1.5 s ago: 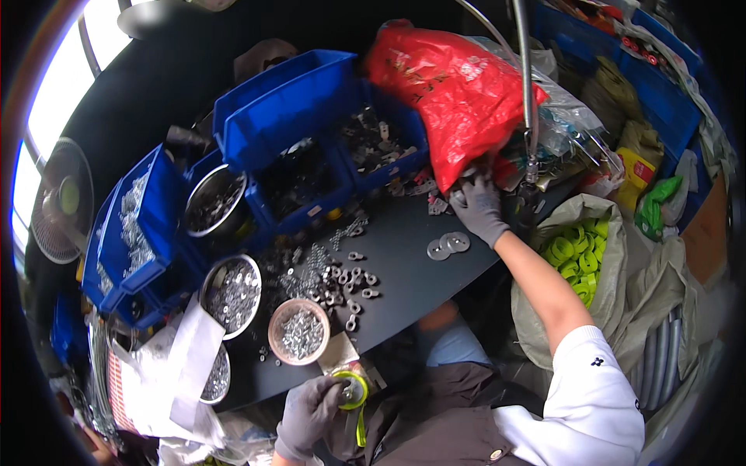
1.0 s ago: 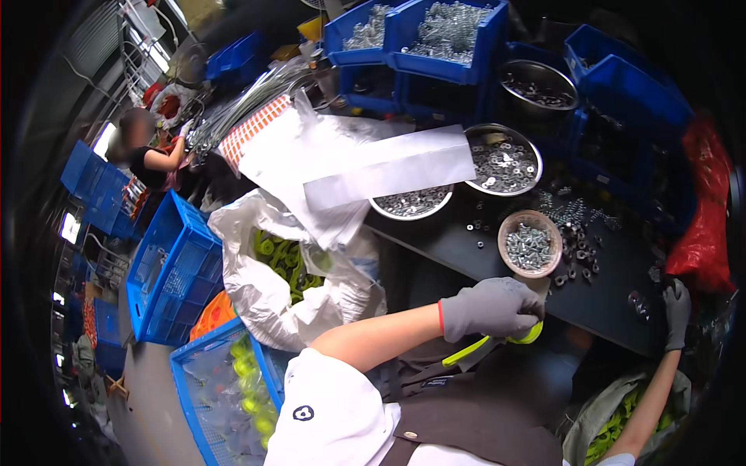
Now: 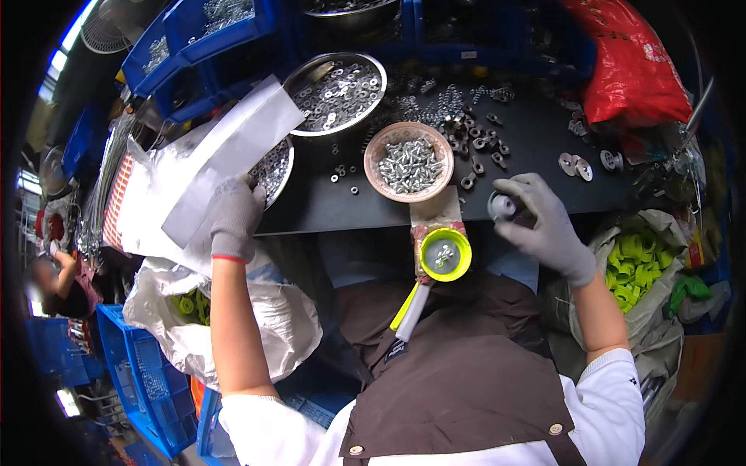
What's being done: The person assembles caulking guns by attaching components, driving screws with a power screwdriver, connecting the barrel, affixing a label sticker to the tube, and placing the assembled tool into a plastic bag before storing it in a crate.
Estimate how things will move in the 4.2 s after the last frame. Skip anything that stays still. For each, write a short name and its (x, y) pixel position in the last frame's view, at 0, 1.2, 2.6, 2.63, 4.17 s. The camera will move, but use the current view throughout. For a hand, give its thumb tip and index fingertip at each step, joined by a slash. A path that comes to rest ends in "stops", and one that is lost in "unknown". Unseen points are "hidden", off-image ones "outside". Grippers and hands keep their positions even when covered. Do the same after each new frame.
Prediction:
green caulking gun frame with grey trigger: (443, 259) (443, 259) (421, 264) (419, 262) (365, 222)
grey plastic piston disc: (502, 207) (449, 254) (454, 269) (453, 269) (258, 91)
left hand: (258, 185)/(253, 185) (406, 240)/(409, 227) (422, 167)/(418, 153) (420, 164)/(416, 150) (395, 249)/(397, 237)
right hand: (506, 229)/(504, 187) (448, 276)/(449, 233) (428, 286)/(428, 235) (427, 286)/(427, 234) unknown

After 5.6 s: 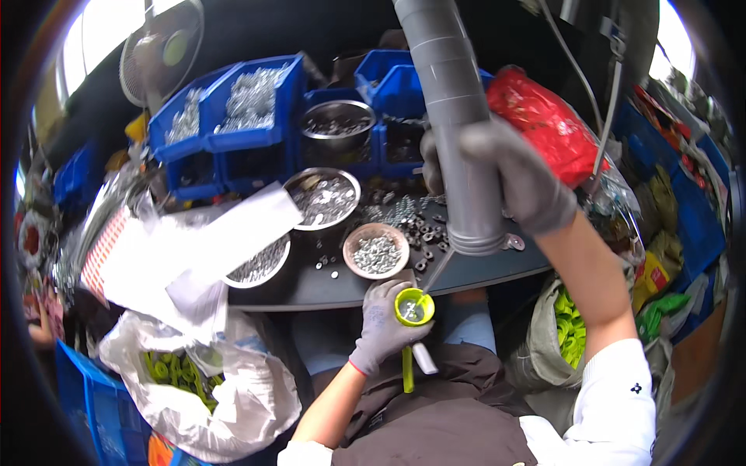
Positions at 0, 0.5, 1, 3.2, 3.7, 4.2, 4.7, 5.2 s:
green caulking gun frame with grey trigger: (413, 312) (429, 312) (468, 367) (286, 377) (306, 337) (311, 377) (370, 368) (437, 339)
grey barrel tube: (457, 116) (527, 197) (490, 209) (458, 327) (459, 311) (439, 172) (144, 230) (289, 325)
green barrel end cap: hidden hidden hidden hidden (572, 295) (607, 45) hidden (180, 306)
left hand: (426, 321)/(409, 285) (460, 330)/(457, 280) (450, 356)/(467, 298) (331, 359)/(332, 310) (338, 340)/(343, 291) (343, 312)/(302, 265) (262, 335)/(304, 254) (299, 314)/(326, 305)
right hand: (485, 125)/(446, 120) (499, 266)/(468, 205) (563, 332)/(532, 284) unknown

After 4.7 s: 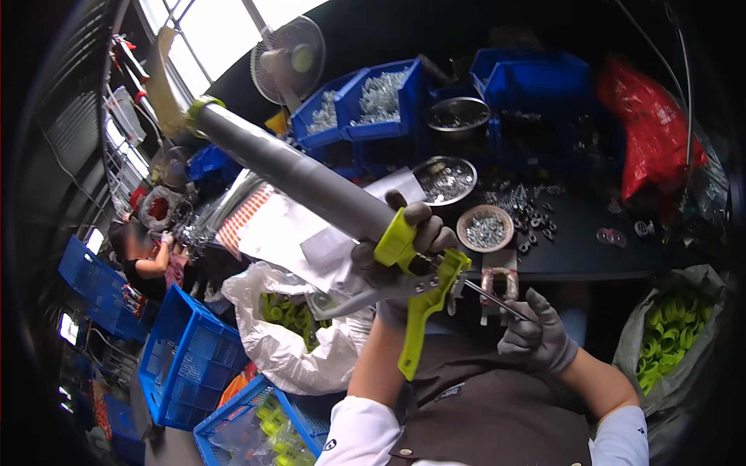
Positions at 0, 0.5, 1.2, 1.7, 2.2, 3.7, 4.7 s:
green caulking gun frame with grey trigger: (422, 270) (506, 296) (569, 325) (521, 279) (521, 279) (543, 306) hidden
grey barrel tube: (297, 175) (396, 273) (490, 345) (452, 302) (452, 302) (467, 325) (476, 324)
green barrel end cap: (203, 112) (312, 247) (419, 348) (391, 301) (391, 301) (414, 341) (409, 342)
white sticker backing sheet: (390, 196) (390, 196) (384, 215) (378, 226) (388, 222) (379, 199) (379, 199)
orange label sticker: hidden hidden hidden (377, 182) (393, 178) (487, 337) (485, 342)
left hand: (363, 247)/(401, 198) (405, 263)/(430, 262) (359, 182)/(353, 187) (366, 200)/(365, 198) (370, 180)/(373, 179) (462, 358)/(477, 336) (477, 346)/(467, 334)
right hand: (524, 295)/(508, 307) (546, 288)/(534, 292) (590, 305)/(595, 297) (422, 190)/(410, 176) (393, 165)/(389, 162) (500, 335)/(507, 338) (530, 334)/(541, 309)

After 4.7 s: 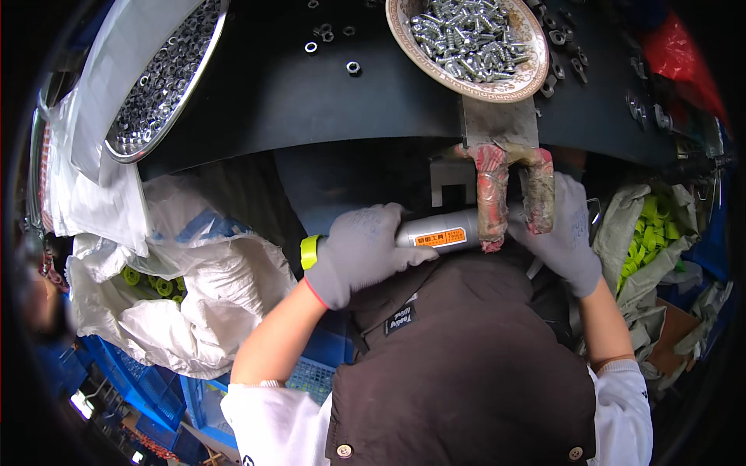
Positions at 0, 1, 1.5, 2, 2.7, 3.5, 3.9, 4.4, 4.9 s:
green caulking gun frame with grey trigger: hidden (668, 219) hidden (257, 9) (143, 178) (92, 257) (76, 269) hidden (73, 369)
grey barrel tube: (431, 231) (472, 333) (635, 291) (518, 259) (323, 302) (206, 337) (182, 341) (171, 437) (203, 405)
green barrel end cap: (311, 253) (321, 376) (519, 379) (584, 375) (569, 396) (546, 408) (572, 399) (405, 413) (439, 430)
orange label sticker: (439, 238) (440, 333) hidden hidden hidden hidden hidden hidden hidden
clear plastic sleeve bag: hidden hidden (127, 367) (104, 253) (104, 242) (43, 272) hidden hidden (122, 313)
left hand: (429, 248)/(401, 213) (482, 337)/(496, 260) (195, 238)/(164, 188) (157, 205)/(152, 199) (139, 180)/(138, 190) (71, 199)/(75, 192) (79, 289)/(69, 293) unknown
right hand: (510, 226)/(528, 186) (567, 249)/(572, 224) (523, 305)/(517, 188) (548, 335)/(544, 230) (474, 357)/(458, 218) (372, 367)/(351, 242) (412, 324)/(351, 231) (307, 339)/(234, 283) (329, 401)/(186, 376)

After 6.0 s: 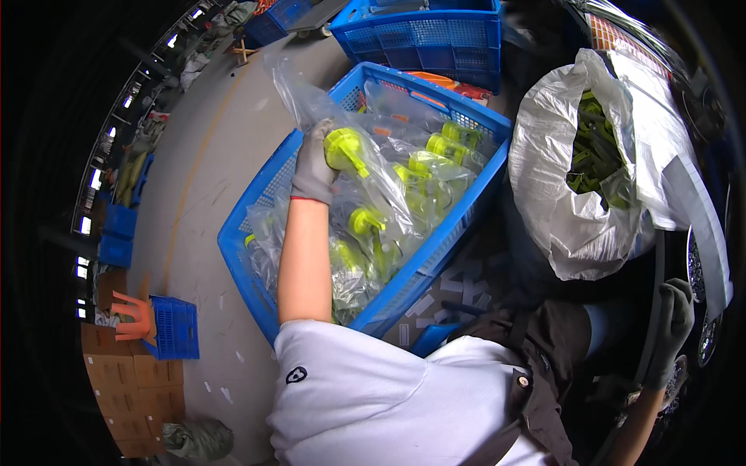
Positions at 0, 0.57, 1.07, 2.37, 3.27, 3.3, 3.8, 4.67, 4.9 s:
green caulking gun frame with grey trigger: (346, 149) (360, 240) hidden hidden hidden hidden hidden hidden hidden
clear plastic sleeve bag: (344, 151) (340, 226) (390, 175) hidden hidden hidden hidden hidden hidden
left hand: (331, 122)/(345, 123) (335, 214)/(316, 215) (563, 160)/(573, 141) (699, 329)/(686, 357) unknown
right hand: (668, 291)/(664, 288) (644, 324)/(642, 320) (626, 402)/(631, 394) (651, 403)/(651, 393) unknown

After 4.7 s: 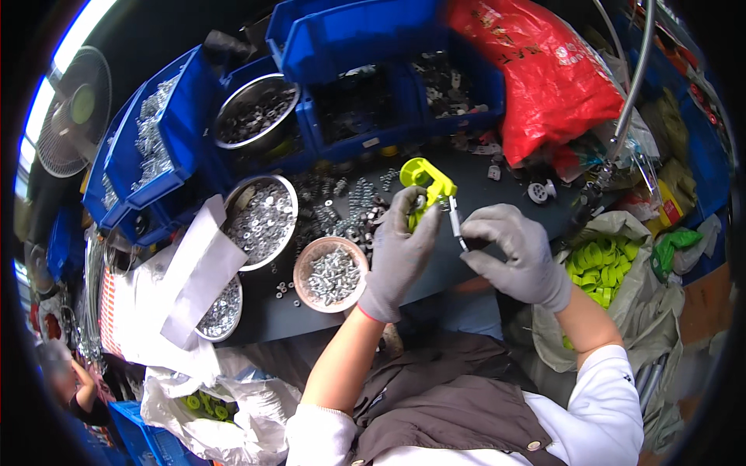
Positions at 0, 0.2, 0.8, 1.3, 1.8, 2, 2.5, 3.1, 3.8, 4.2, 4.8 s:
second green caulking gun frame with grey trigger: (425, 190) (414, 192) (402, 198) (430, 228) (423, 233) (426, 232) (421, 232) (284, 214) (383, 247) (443, 244) (438, 231)
metal release plate: (456, 224) (443, 233) (417, 203) (442, 250) (434, 257) (437, 257) (432, 254) (290, 234) (382, 277) (434, 271) hidden
left hand: (432, 208)/(422, 192) (422, 213)/(410, 190) (423, 241)/(403, 198) (450, 271)/(426, 223) (445, 275)/(420, 230) (445, 275)/(421, 231) (442, 271)/(418, 228) (325, 259)/(305, 222) (388, 300)/(372, 237) (443, 295)/(431, 232) (436, 265)/(434, 222)
right hand: (471, 261)/(469, 236) (462, 263)/(456, 237) (425, 247)/(413, 218) (518, 186)/(533, 187) (517, 173)/(531, 177) (527, 165)/(533, 170) (522, 161)/(521, 167) (503, 191)/(506, 185) (408, 253)/(414, 238) (462, 243)/(455, 231) (623, 164)/(625, 170)

